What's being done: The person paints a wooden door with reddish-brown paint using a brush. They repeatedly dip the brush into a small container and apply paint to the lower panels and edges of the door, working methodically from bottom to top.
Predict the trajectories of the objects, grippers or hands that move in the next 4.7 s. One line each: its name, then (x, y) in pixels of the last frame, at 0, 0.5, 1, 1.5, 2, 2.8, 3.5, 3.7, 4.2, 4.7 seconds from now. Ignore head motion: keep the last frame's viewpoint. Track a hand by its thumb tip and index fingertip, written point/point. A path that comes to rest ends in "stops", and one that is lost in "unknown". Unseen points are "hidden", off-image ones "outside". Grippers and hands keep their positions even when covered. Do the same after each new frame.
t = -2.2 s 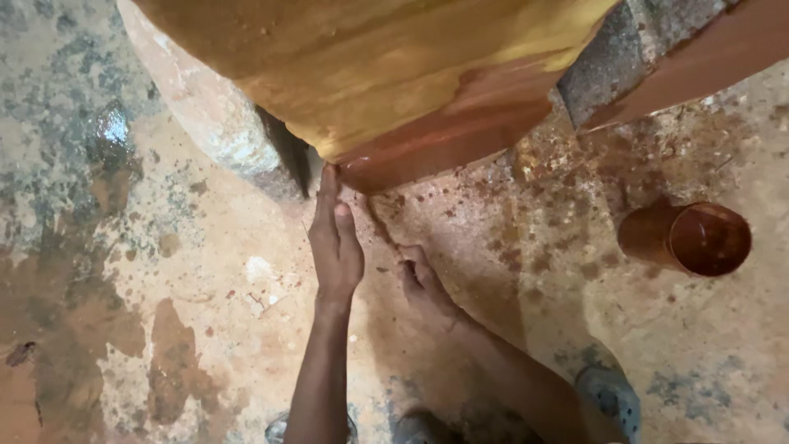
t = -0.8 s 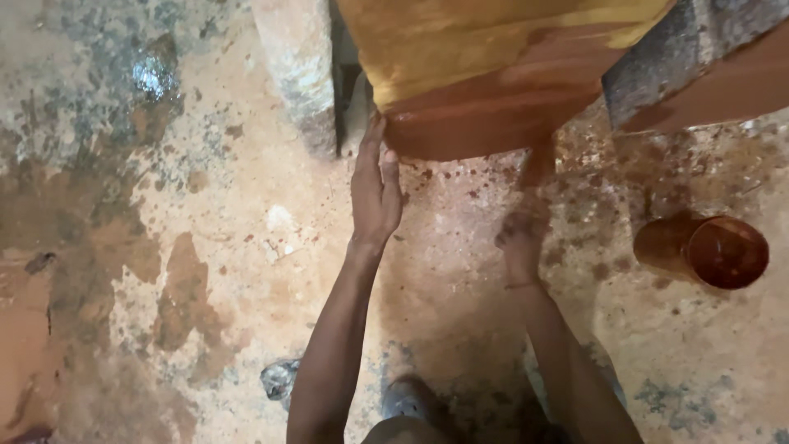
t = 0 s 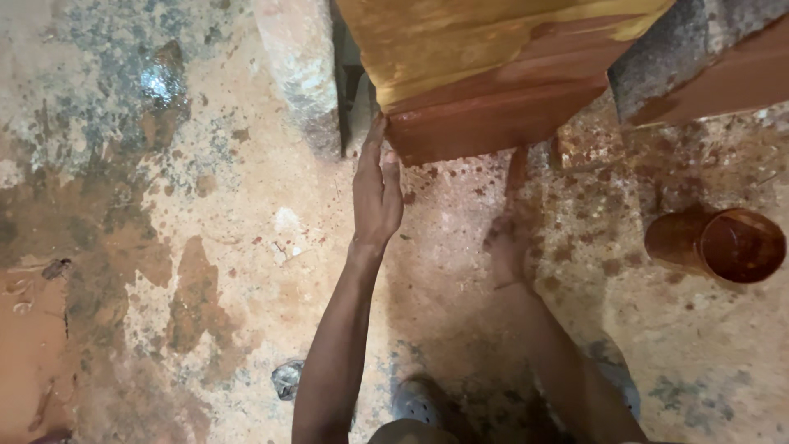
wide paintbrush with wooden handle: (517, 176) (416, 184) (527, 170) (584, 171) (447, 191) (491, 141) (666, 124) (473, 122) (636, 97) (394, 196)
left hand: (392, 153)/(381, 116) (391, 152)/(383, 116) (392, 149)/(383, 114) (396, 151)/(383, 116) (395, 152)/(380, 113) (339, 73)/(305, 26) (375, 87)/(344, 36) (341, 84)/(344, 33) (368, 88)/(346, 34) (368, 99)/(349, 40)
right hand: (504, 211)/(495, 215) (428, 210)/(424, 202) (507, 208)/(506, 217) (542, 204)/(553, 198) (465, 232)/(464, 217) (472, 195)/(470, 182) (612, 186)/(625, 163) (462, 205)/(471, 166) (608, 184)/(612, 147) (410, 230)/(408, 208)

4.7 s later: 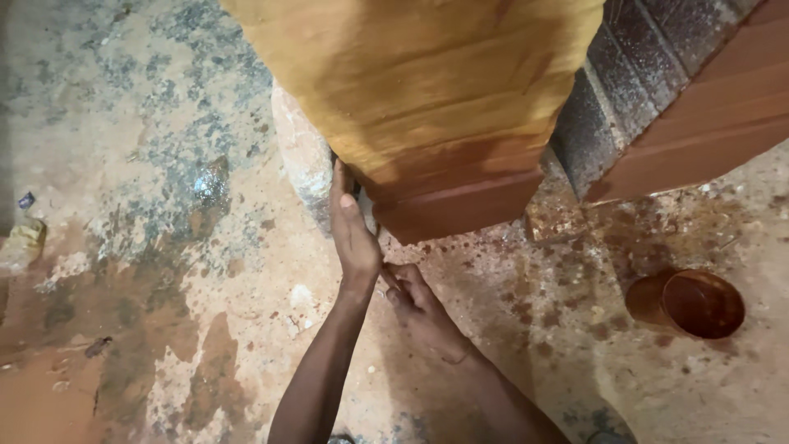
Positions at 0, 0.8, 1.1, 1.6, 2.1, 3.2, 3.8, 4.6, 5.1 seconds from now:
wide paintbrush with wooden handle: (380, 265) (438, 242) (459, 243) (410, 249) (551, 226) (556, 238) (445, 248) (436, 251) (463, 250)
left hand: (346, 196)/(338, 159) (375, 218)/(356, 194) (371, 216)/(355, 194) (363, 216)/(353, 193) (370, 215)/(363, 192) (376, 211)/(370, 200) stops
right hand: (394, 293)/(391, 275) (438, 287)/(445, 267) (460, 276)/(461, 262) (417, 292)/(417, 282) (520, 264)/(529, 254) (534, 267)/(543, 260) (460, 287)/(460, 278) (453, 286)/(452, 290) (459, 291)/(464, 275)

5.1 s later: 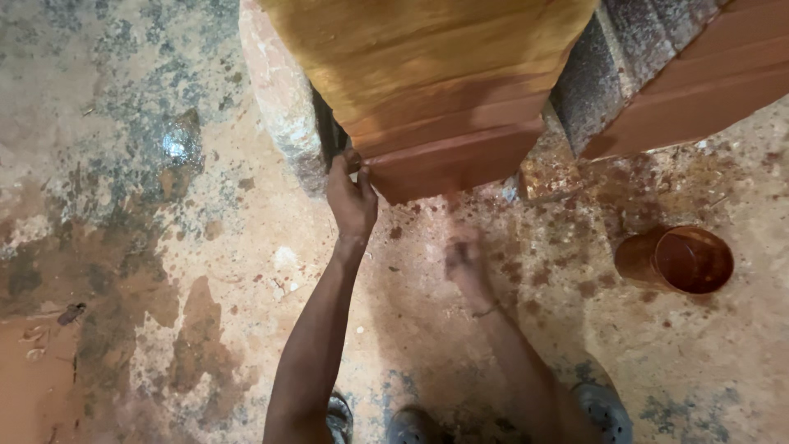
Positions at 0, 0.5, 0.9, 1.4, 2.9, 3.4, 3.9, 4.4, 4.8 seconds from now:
wide paintbrush with wooden handle: (456, 207) (538, 197) (414, 204) (532, 185) (549, 184) (409, 207) (561, 183) (444, 193) (519, 176)
right hand: (451, 250)/(456, 233) (519, 227)/(528, 218) (429, 247)/(426, 230) (515, 224)/(521, 207) (523, 231)/(537, 211) (425, 252)/(427, 231) (534, 219)/(546, 210) (447, 246)/(448, 241) (502, 217)/(508, 201)

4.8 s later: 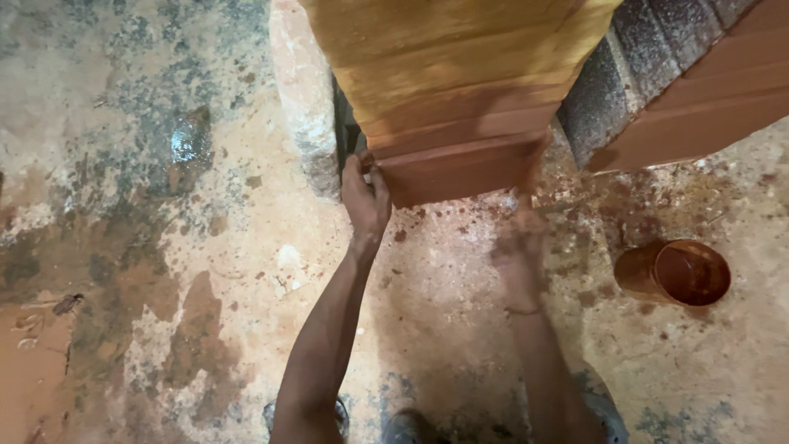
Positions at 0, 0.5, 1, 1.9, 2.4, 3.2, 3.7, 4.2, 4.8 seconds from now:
wide paintbrush with wooden handle: (528, 183) (490, 195) (434, 206) (401, 204) (561, 177) (560, 175) (387, 201) (579, 167) (449, 180)
left hand: (371, 164)/(369, 151) (372, 166)/(369, 152) (373, 167)/(369, 152) (371, 161)/(371, 154) (370, 167)/(365, 149) (371, 167)/(365, 149) (389, 178)/(375, 163) (372, 170)/(366, 151) (368, 170)/(364, 152)
right hand: (510, 222)/(516, 207) (486, 240)/(490, 236) (444, 256)/(441, 236) (423, 245)/(421, 227) (538, 210)/(543, 193) (537, 215)/(529, 209) (415, 238)/(403, 227) (561, 206)/(544, 218) (457, 234)/(456, 215)

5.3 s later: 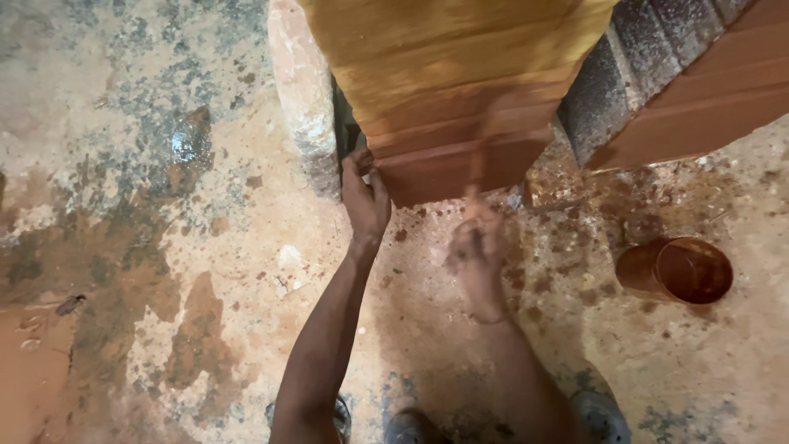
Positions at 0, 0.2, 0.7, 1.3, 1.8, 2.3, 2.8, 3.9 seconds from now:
wide paintbrush with wooden handle: (477, 176) (404, 202) (562, 177) (517, 159) (498, 159) (597, 145) (412, 187) (580, 146)
right hand: (471, 225)/(465, 210) (432, 250)/(427, 231) (540, 216)/(548, 201) (513, 218)/(519, 201) (492, 213)/(484, 206) (608, 196)/(597, 181) (446, 236)/(439, 217) (575, 201)/(571, 179)

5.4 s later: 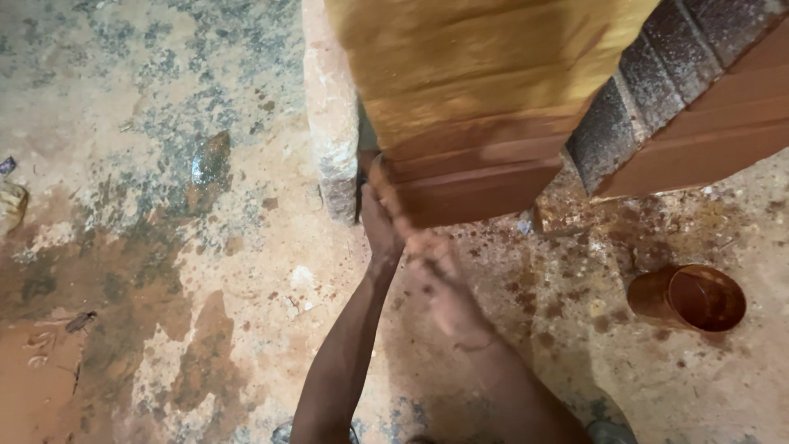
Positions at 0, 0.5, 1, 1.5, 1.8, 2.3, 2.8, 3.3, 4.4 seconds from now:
wide paintbrush with wooden handle: (394, 210) (561, 172) (472, 182) (528, 176) (418, 205) (569, 164) (503, 195) (492, 200) (497, 212)
right hand: (421, 262)/(418, 240) (536, 232)/(536, 229) (482, 238)/(478, 215) (514, 227)/(510, 206) (447, 255)/(439, 236) (551, 215)/(548, 203) (506, 242)/(506, 233) (479, 250)/(481, 227) (492, 257)/(494, 237)

